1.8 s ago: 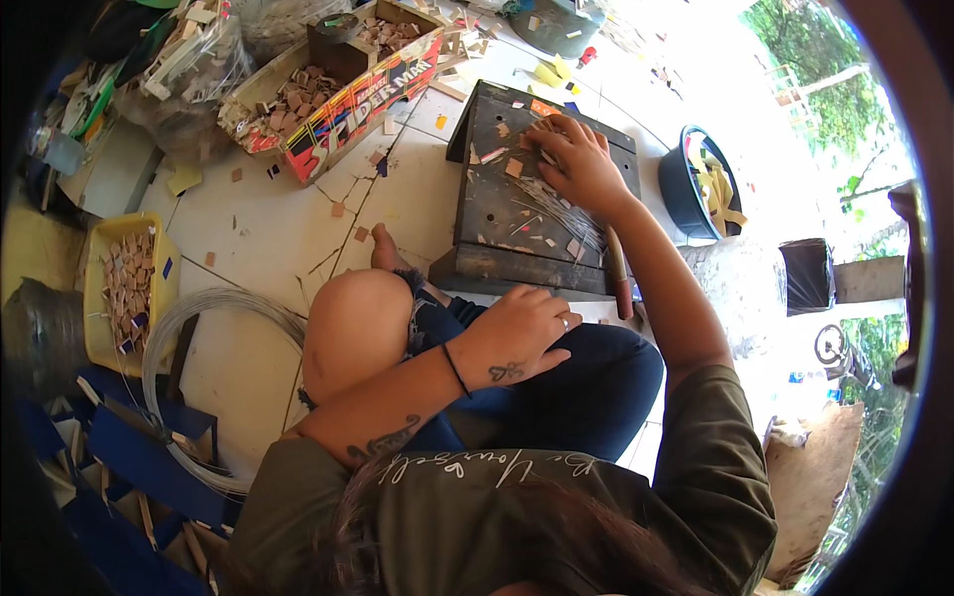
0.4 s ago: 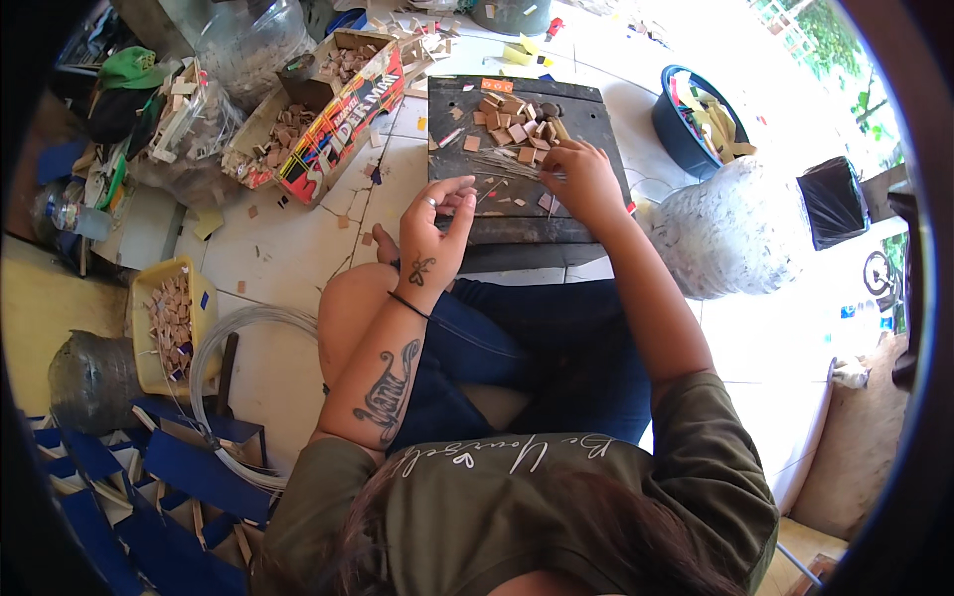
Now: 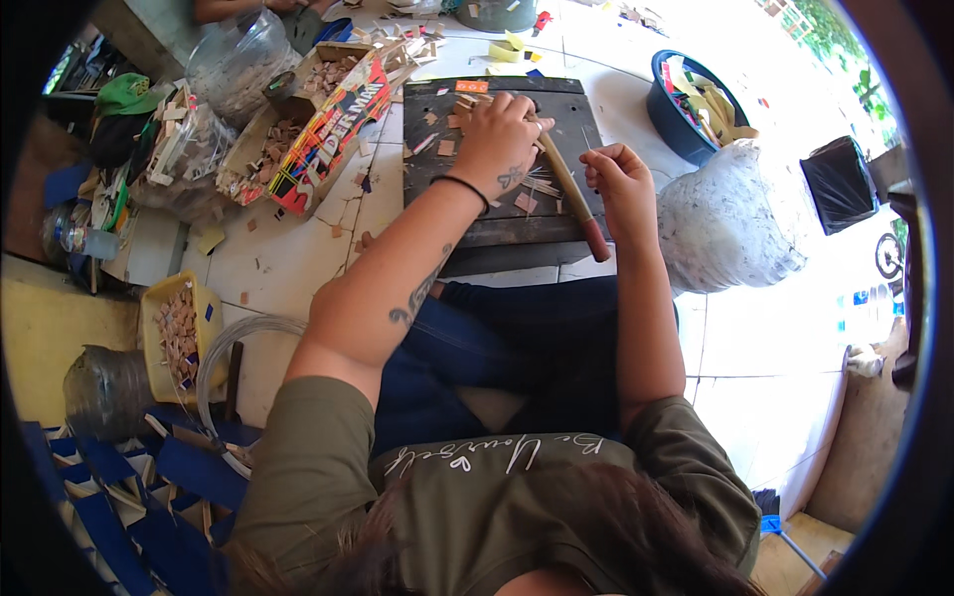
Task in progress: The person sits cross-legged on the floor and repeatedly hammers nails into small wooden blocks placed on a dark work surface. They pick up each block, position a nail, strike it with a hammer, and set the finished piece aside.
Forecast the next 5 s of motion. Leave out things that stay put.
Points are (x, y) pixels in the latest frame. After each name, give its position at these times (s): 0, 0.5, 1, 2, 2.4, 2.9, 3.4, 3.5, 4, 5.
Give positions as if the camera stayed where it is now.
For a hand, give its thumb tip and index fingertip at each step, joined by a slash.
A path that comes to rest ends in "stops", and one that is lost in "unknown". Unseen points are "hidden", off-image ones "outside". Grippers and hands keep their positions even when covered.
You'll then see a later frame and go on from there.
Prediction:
wooden-handled hammer: (565, 177) (565, 177) (565, 177) (565, 177) (565, 177) (566, 165) (563, 229) (555, 232) (558, 237) (550, 250)
small wooden block: hidden (501, 188) (492, 221) (492, 222) (484, 214) (492, 207) stops
short metal wire pin: (586, 167) (569, 167) (498, 210) (496, 216) (487, 208) (490, 203) hidden hidden hidden hidden
left hand: (530, 148)/(540, 127) (507, 202)/(504, 188) (489, 227)/(487, 214) (492, 229)/(489, 216) (496, 223)/(490, 214) (498, 213)/(490, 216) stops
right hand: (590, 153)/(589, 154) (581, 158)/(574, 151) (505, 206)/(509, 200) (503, 213)/(507, 205) (493, 215)/(499, 207) (584, 201)/(594, 183) (617, 309)/(613, 257) (615, 319)/(607, 267) (617, 323)/(606, 272) (619, 314)/(609, 264)

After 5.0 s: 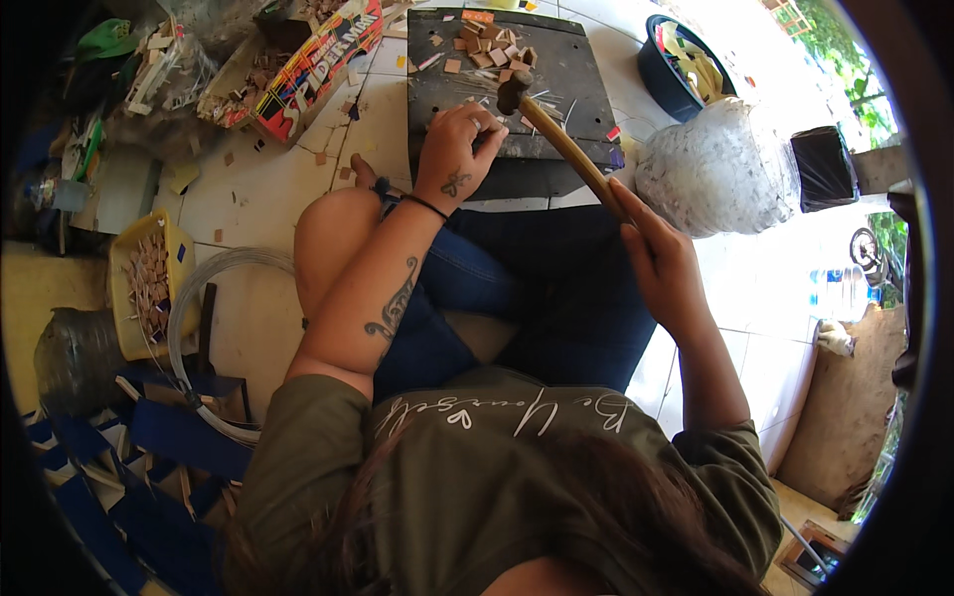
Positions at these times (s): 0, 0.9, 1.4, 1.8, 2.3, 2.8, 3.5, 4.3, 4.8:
wooden-handled hammer: (569, 152) (553, 153) (547, 150) (567, 135) (590, 103) stops
small wooden block: (498, 127) (488, 123) (488, 123) (489, 121) (288, 131) hidden hidden hidden hidden
short metal wire pin: hidden hidden hidden (481, 112) (267, 145) hidden hidden hidden hidden
small wooden block: hidden hidden hidden hidden hidden hidden (494, 67) (504, 137) (505, 136)
short metal wire pin: hidden hidden hidden hidden hidden hidden (573, 98) (516, 129) (511, 125)
left hand: (503, 129)/(492, 133) (494, 122)/(485, 128) (493, 124)/(485, 129) (493, 124)/(488, 126) (290, 142)/(285, 132) (116, 233)/(109, 240) (508, 89)/(498, 71) (506, 142)/(501, 135) (506, 143)/(502, 136)
right hand: (630, 225)/(621, 174) (613, 235)/(605, 181) (612, 233)/(604, 179) (617, 221)/(613, 172) (607, 153)/(612, 123) (546, 102)/(542, 93) (573, 105)/(570, 101) (520, 127)/(525, 121) (515, 128)/(518, 120)

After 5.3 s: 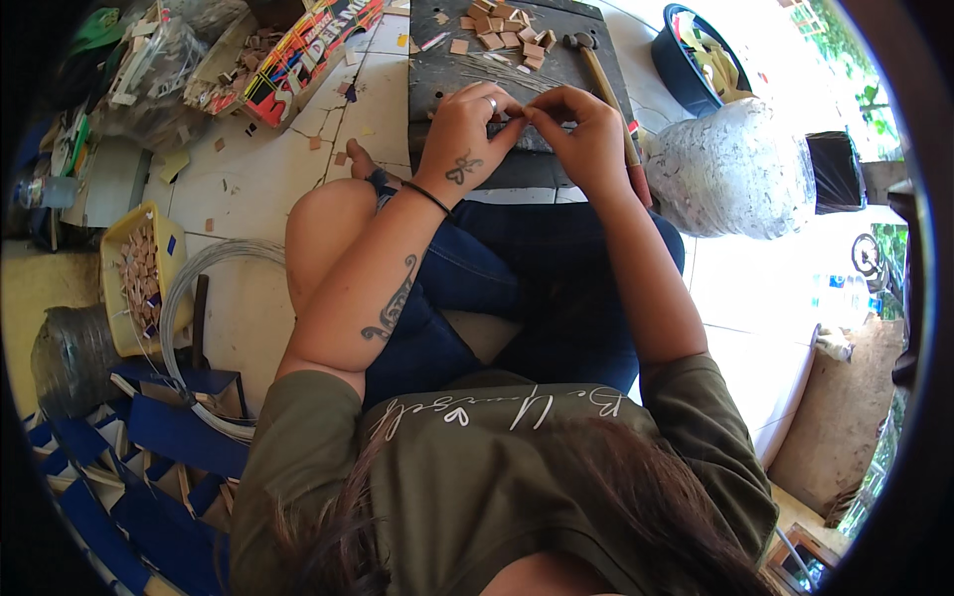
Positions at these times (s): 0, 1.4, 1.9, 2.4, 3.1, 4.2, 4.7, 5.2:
wooden-handled hammer: (611, 101) (611, 101) (611, 101) (611, 98) (595, 163) (623, 129) (607, 75) (614, 87)
small wooden block: (516, 115) (515, 123) (515, 122) (517, 116) (516, 117) (517, 116) (176, 189) hidden
left hand: (523, 124)/(519, 117) (519, 130)/(510, 116) (522, 124)/(513, 116) (525, 120)/(516, 124) (521, 120)/(513, 123) (521, 119)/(513, 122) (182, 184)/(177, 184) (167, 164)/(151, 151)
right hand: (530, 113)/(535, 107) (532, 114)/(537, 109) (526, 116)/(529, 106) (618, 131)/(630, 113) (629, 236)/(628, 177) (633, 208)/(638, 155) (596, 103)/(601, 78) (531, 75)/(538, 70)

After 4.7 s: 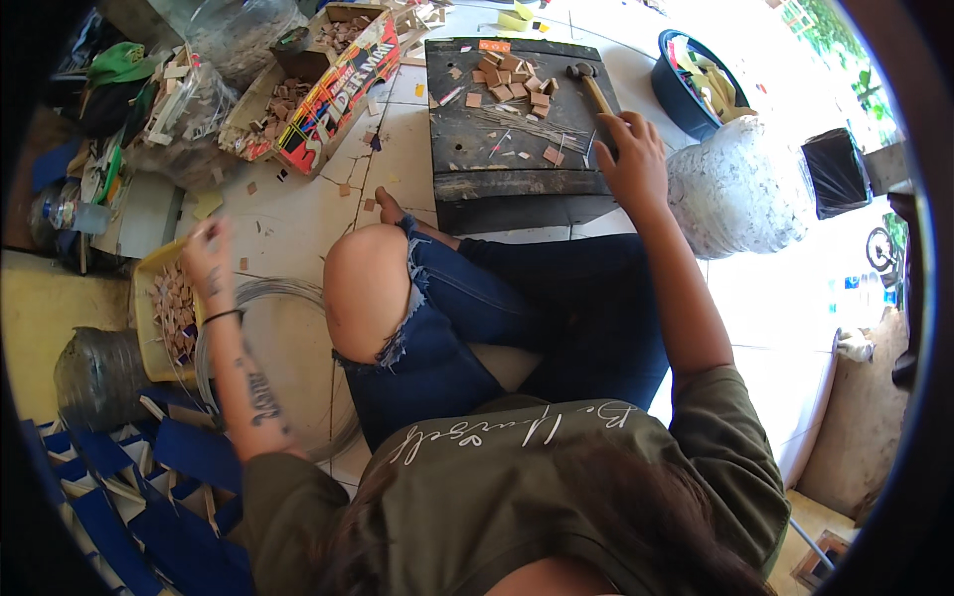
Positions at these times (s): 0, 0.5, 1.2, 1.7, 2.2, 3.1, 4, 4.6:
wooden-handled hammer: (607, 116) (613, 126) (613, 126) (613, 126) (613, 126) (613, 126) (596, 199) (585, 215)
small wooden block: hidden hidden (484, 88) (518, 180) (520, 177) (519, 166) stops
short metal wire pin: hidden hidden (573, 145) (551, 168) (528, 169) (526, 160) (520, 157) hidden
left hand: (220, 223)/(215, 223) (204, 204)/(188, 190) (496, 96)/(485, 87) (515, 183)/(514, 174) (517, 183)/(513, 169) (528, 171)/(522, 168) stops
right hand: (600, 143)/(602, 118) (539, 121)/(545, 116) (578, 139)/(576, 137) (550, 160)/(554, 158) (531, 167)/(539, 161) (537, 163)/(544, 154) (637, 281)/(632, 233) (626, 289)/(620, 243)

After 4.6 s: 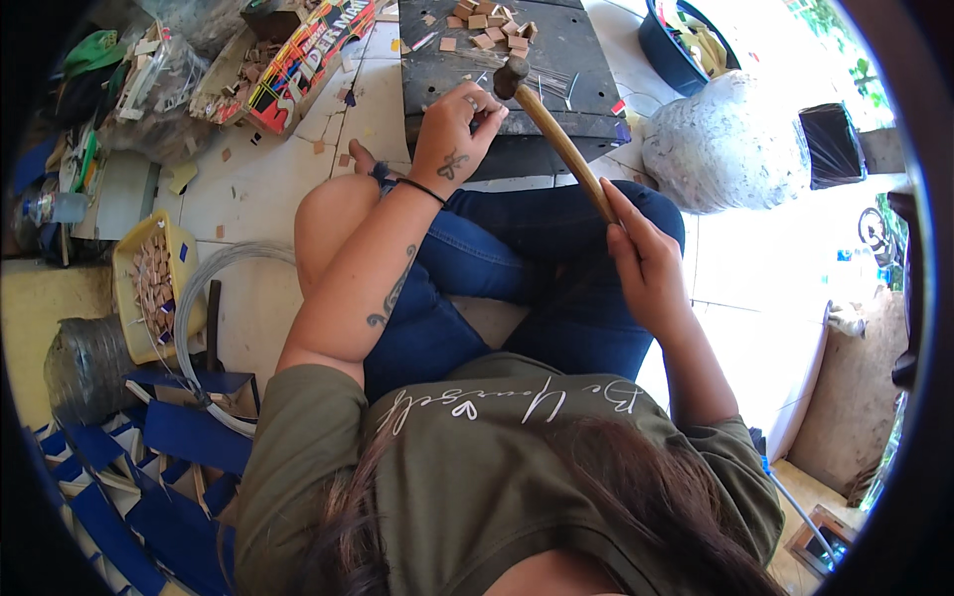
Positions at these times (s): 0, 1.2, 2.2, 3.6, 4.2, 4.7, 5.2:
wooden-handled hammer: (566, 150) (579, 53) (588, 67) stops
small wooden block: hidden hidden (489, 42) (502, 122) (503, 121) (504, 110) (504, 108)
short metal wire pin: hidden hidden (552, 89) (514, 110) (513, 109) (507, 101) (499, 103)
left hand: (503, 112)/(495, 115) (126, 251)/(119, 252) (495, 54)/(485, 45) (502, 129)/(497, 119) (502, 128)/(497, 120) (513, 115)/(503, 112) (511, 113)/(503, 114)
right hand: (614, 231)/(606, 182) (548, 86)/(559, 75) (552, 84)/(553, 79) (518, 103)/(520, 96) (517, 104)/(520, 98) (514, 102)/(518, 93) (609, 104)/(612, 76)

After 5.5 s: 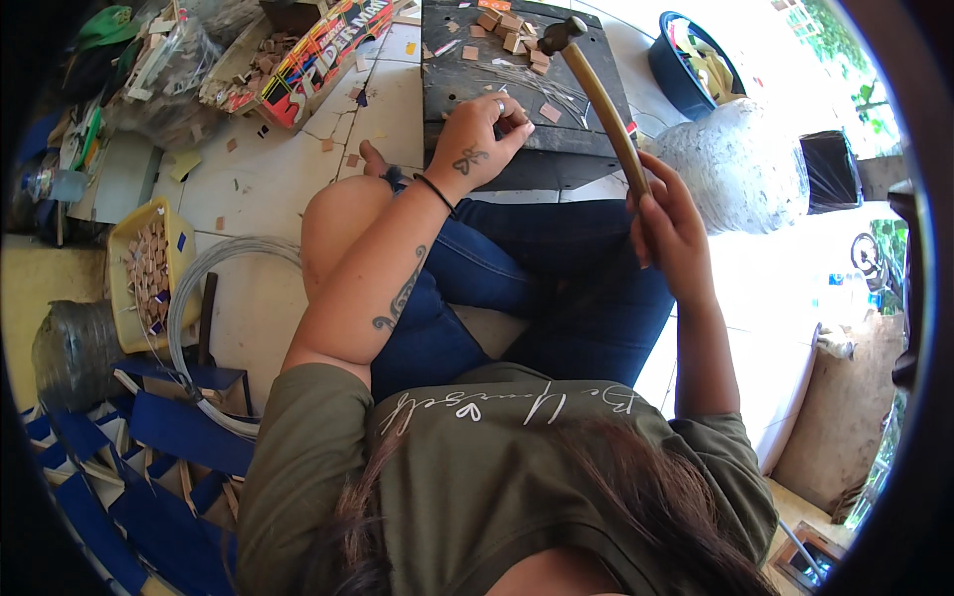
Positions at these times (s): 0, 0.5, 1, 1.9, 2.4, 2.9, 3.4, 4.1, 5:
wooden-handled hammer: (610, 119) (601, 147) (601, 153) (641, 139) (618, 96) (608, 79) stops
small wooden block: (523, 122) (523, 123) (523, 124) (523, 126) (423, 96) hidden hidden hidden hidden
small wooden block: hidden hidden hidden hidden hidden hidden hidden (513, 75) (513, 128)
short metal wire pin: hidden hidden hidden hidden hidden hidden (584, 114) (585, 111) (524, 120)
left hand: (529, 129)/(520, 129) (529, 128)/(519, 129) (528, 129)/(519, 131) (528, 130)/(518, 130) (415, 107)/(409, 105) (130, 263)/(123, 263) (464, 48)/(454, 28) (518, 82)/(517, 71) (513, 134)/(507, 123)
right hand: (643, 197)/(639, 153) (661, 236)/(657, 182) (664, 233)/(658, 179) (667, 231)/(662, 183) (632, 140)/(639, 115) (549, 94)/(552, 89) (574, 88)/(578, 86) (585, 107)/(585, 104) (527, 115)/(535, 109)

